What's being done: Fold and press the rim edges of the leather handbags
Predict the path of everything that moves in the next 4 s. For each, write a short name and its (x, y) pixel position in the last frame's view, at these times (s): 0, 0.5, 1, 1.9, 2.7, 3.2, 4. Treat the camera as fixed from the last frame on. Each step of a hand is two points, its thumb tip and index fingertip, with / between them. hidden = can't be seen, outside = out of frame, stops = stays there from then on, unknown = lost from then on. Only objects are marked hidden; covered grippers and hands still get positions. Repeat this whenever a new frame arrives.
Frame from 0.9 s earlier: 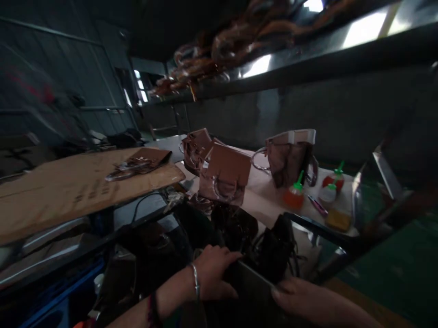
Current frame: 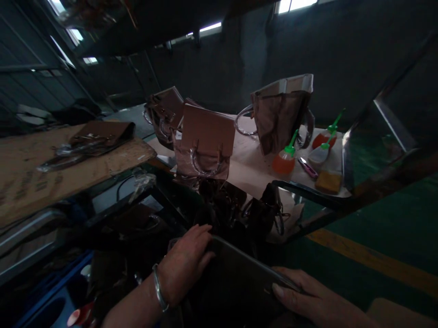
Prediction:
dark olive leather handbag: (222, 293) (219, 300) (226, 313) (212, 317) (213, 309) (214, 310) (206, 313)
left hand: (208, 253)/(214, 246) (196, 249)/(207, 250) (187, 275)/(198, 280) (212, 276)/(209, 284) (214, 261)/(209, 269) (218, 252)/(214, 258) unknown
right hand: (276, 290)/(266, 301) (270, 293)/(258, 300) (270, 292)/(265, 299) (242, 291)/(240, 289) (244, 277)/(243, 277) (244, 271)/(245, 277) (245, 266)/(238, 272)

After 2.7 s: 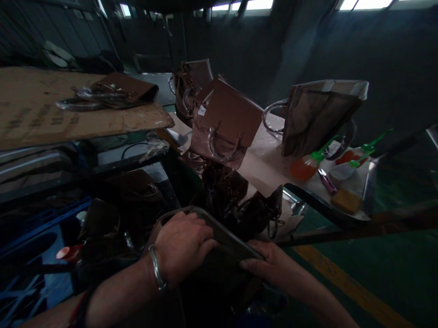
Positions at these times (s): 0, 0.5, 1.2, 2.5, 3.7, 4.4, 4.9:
dark olive leather handbag: (205, 284) (205, 285) (196, 285) (205, 263) (201, 271) (195, 268) (196, 272)
left hand: (215, 240)/(207, 247) (220, 234)/(213, 238) unknown
right hand: (242, 264)/(239, 264) (244, 259)/(241, 265) (245, 255)/(235, 258) (245, 249)/(237, 246) (235, 242)/(240, 252) (228, 242)/(232, 255) (230, 246)/(232, 257)

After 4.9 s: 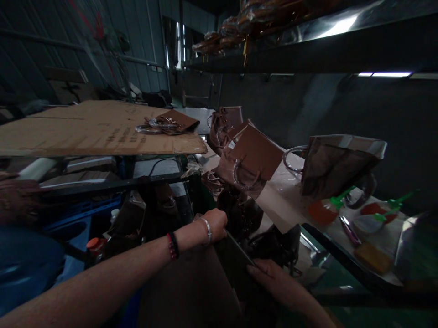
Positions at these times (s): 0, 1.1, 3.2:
dark olive leather handbag: (214, 287) (207, 287) (214, 271)
left hand: (223, 235)/(222, 234) (216, 232)/(212, 233) (217, 233)/(212, 232)
right hand: (248, 269)/(247, 283) (227, 245)/(228, 255) (230, 238)/(229, 242)

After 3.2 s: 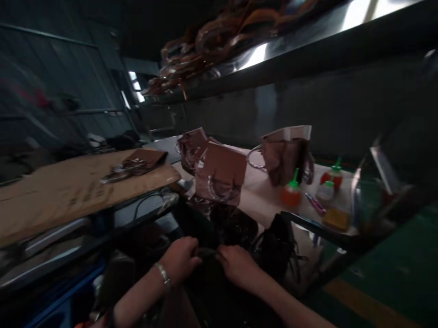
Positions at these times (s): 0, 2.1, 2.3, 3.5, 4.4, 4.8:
dark olive leather handbag: (205, 299) (222, 301) (208, 294) (206, 274) (210, 279) (207, 282)
left hand: (200, 257)/(195, 258) (194, 282)/(208, 279) (191, 273)/(204, 270) (206, 254)/(208, 257) (209, 248)/(205, 260) (209, 251)/(204, 263)

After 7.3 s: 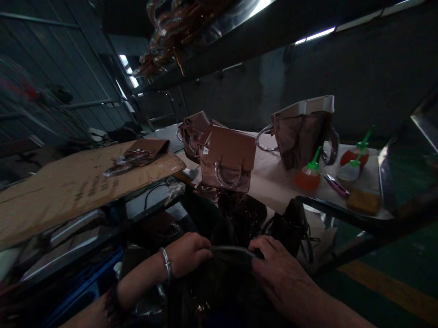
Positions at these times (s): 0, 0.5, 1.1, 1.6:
dark olive leather handbag: (222, 293) (223, 298) (219, 285) (220, 277)
right hand: (257, 266)/(249, 266) (247, 256)/(249, 259) (241, 248)/(243, 251) (243, 239)/(246, 244)

